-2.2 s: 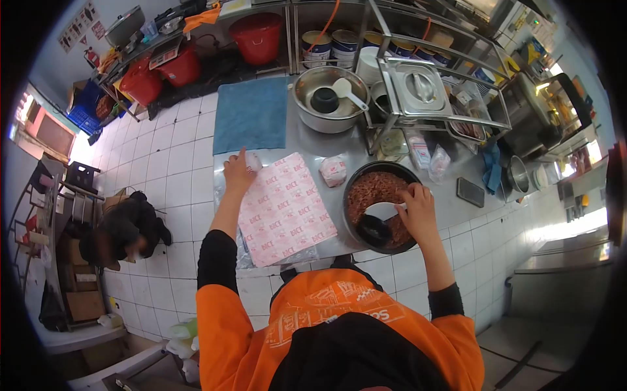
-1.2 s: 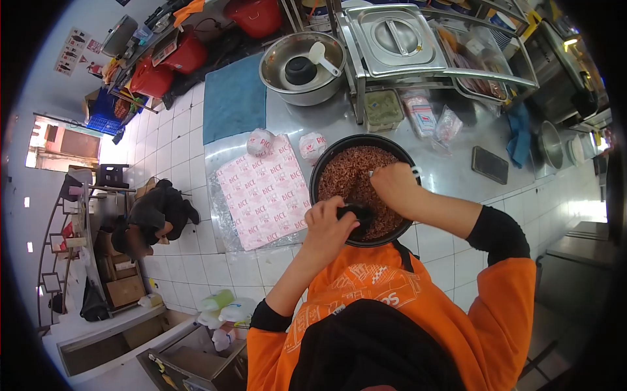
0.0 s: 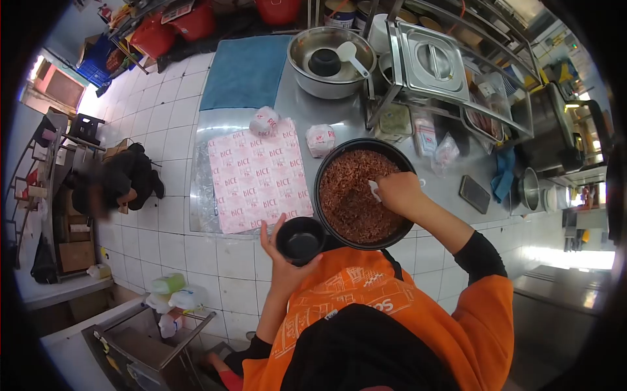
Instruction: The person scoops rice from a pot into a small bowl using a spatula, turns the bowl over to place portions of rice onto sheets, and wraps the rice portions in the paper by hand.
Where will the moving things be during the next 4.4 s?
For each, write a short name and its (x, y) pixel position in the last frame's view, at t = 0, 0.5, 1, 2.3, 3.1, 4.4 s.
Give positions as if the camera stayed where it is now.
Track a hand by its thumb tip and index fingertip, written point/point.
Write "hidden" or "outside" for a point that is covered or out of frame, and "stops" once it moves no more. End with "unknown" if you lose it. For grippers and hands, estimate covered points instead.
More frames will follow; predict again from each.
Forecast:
white plastic rice spatula: (382, 188) (359, 209) (367, 196) (395, 201) (386, 203) (359, 200)
small black bowl: (300, 240) (317, 242) (325, 249) (307, 230) (352, 208) (296, 222)
left hand: (322, 256)/(264, 221) (328, 261)/(300, 225) (340, 269)/(311, 232) (322, 249)/(292, 213) (371, 230)/(339, 186) (311, 255)/(257, 227)
right hand: (380, 192)/(388, 191) (370, 213)/(374, 208) (368, 202)/(373, 201) (398, 206)/(401, 199) (405, 207)/(416, 206) (374, 193)/(375, 190)

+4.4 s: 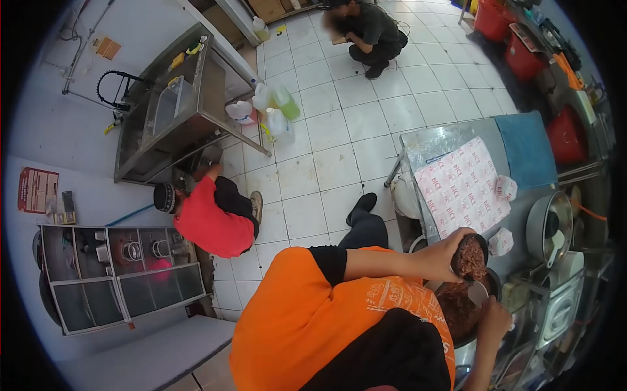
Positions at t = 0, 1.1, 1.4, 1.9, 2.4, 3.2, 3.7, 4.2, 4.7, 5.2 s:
white plastic rice spatula: (479, 295) (462, 305) (459, 305) (457, 307) (479, 309) (488, 316) (491, 326) (494, 325) (501, 316) (488, 318)
small black bowl: (470, 257) (479, 273) (481, 272) (486, 278) (487, 267) (488, 301) (493, 307) (492, 302) (502, 311) (494, 310)
left hand: (463, 284)/(476, 233) (467, 298)/(488, 253) (470, 294)/(490, 250) (473, 297)/(496, 256) (474, 290)/(493, 242) (480, 320)/(498, 286) (473, 325)/(509, 300) (472, 321)/(508, 292) (488, 320)/(512, 286) (479, 327)/(510, 289)
right hand: (487, 306)/(488, 305) (463, 311)/(465, 317) (453, 310)/(458, 305) (459, 308)/(463, 306) (483, 312)/(483, 312) (467, 339)/(475, 336) (482, 339)/(486, 340) (488, 339)/(485, 337) (493, 330)/(483, 328) (482, 333)/(476, 328)

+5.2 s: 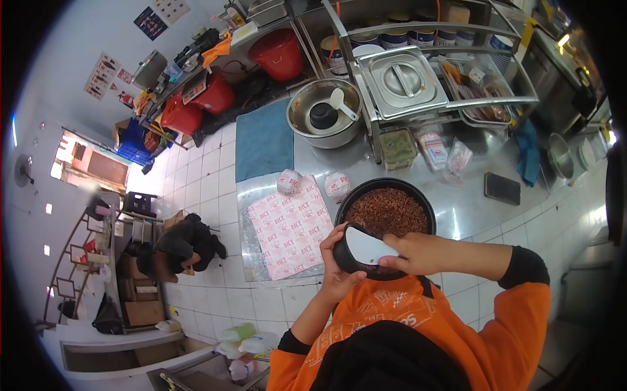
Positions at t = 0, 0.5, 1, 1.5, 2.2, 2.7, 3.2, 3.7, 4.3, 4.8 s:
white plastic rice spatula: (371, 248) (358, 235) (352, 250) (344, 247) (344, 247) (340, 253) (331, 251) (339, 224) (326, 249) (402, 233)
small black bowl: (354, 251) (340, 245) (347, 251) (337, 249) (337, 249) (336, 256) (330, 258) (318, 243) (311, 258) (260, 251)
left hand: (368, 273)/(335, 229) (367, 271)/(314, 247) (356, 273)/(329, 246) (310, 230)/(335, 219) (309, 233)/(329, 222) (299, 241)/(327, 229) (296, 255)/(305, 233) (289, 237)/(306, 220) (289, 237)/(313, 230) (250, 243)/(260, 232)
right hand: (382, 262)/(391, 251) (375, 251)/(372, 245) (367, 265)/(368, 259) (357, 265)/(372, 244) (357, 265)/(369, 252) (357, 270)/(368, 254) (346, 271)/(355, 259) (366, 248)/(365, 237) (339, 258)/(342, 254) (292, 260)/(289, 237)

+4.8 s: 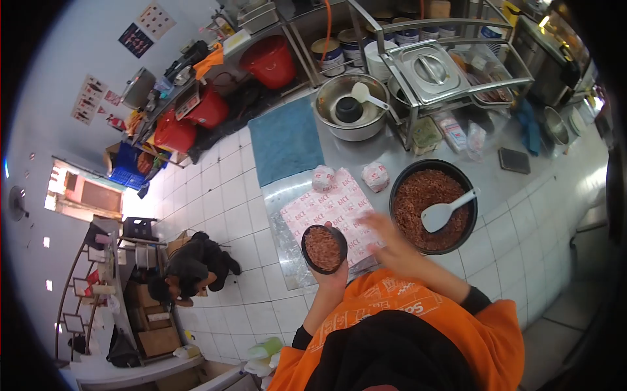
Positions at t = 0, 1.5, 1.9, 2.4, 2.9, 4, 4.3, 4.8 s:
small black bowl: (323, 248) (435, 227) stops
pink printed rice wrapping sheet: (331, 217) (331, 230) (328, 237) (324, 239) (327, 239) (320, 262) (325, 260) (329, 260)
left hand: (309, 242)/(319, 228) (313, 281)/(319, 274) (298, 260)/(301, 259) (330, 281)/(336, 265) (335, 281)/(338, 263) (301, 270)/(298, 253) (328, 273)/(331, 258) (333, 279)/(337, 263)
right hand: (370, 246)/(363, 223) (369, 261)/(369, 257) (359, 235)/(361, 239) (337, 228)/(329, 215) (328, 225)/(325, 215) (337, 269)/(331, 264) (345, 260)/(340, 255) (363, 249)/(361, 241)

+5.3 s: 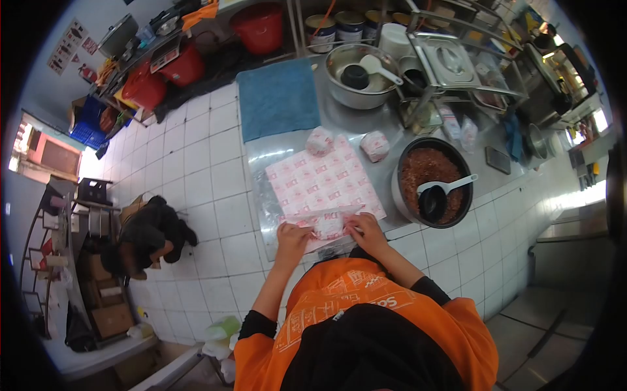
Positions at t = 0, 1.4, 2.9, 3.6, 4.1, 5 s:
pink printed rice wrapping sheet: (328, 226) (317, 212) (331, 194) (368, 146) stops
paper-wrapped rice portion: (319, 142) (319, 142) (319, 142) (318, 136) (362, 124) (362, 124)
left hand: (308, 237)/(309, 232) (326, 239)/(309, 221) (321, 239)/(305, 221) (321, 244)/(315, 227) stops
right hand: (348, 231)/(347, 222) (328, 231)/(336, 204) (331, 190)/(329, 180) (309, 159)/(306, 140) (337, 148)/(337, 145) (323, 200)/(322, 178)

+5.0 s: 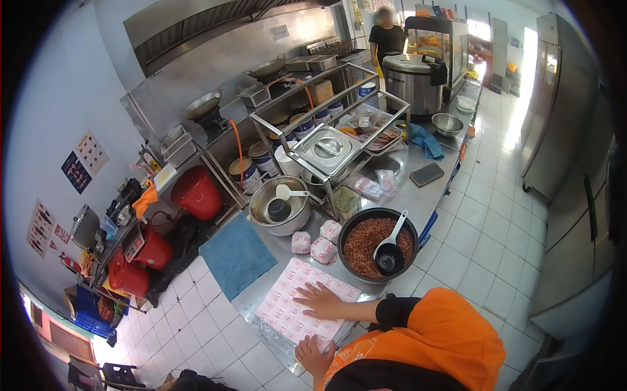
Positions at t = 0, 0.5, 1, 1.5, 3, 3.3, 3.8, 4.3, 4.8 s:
small black bowl: (388, 259) (388, 259) (388, 259) (388, 259) (388, 259) (388, 259) (387, 261) (372, 246) (330, 297)
left hand: (329, 342)/(315, 336) (331, 346)/(319, 340) outside/(217, 371) (239, 387)/(212, 364) outside/(195, 384) outside/(194, 388) outside/(199, 389) (360, 273)/(332, 258) (357, 284)/(311, 287)

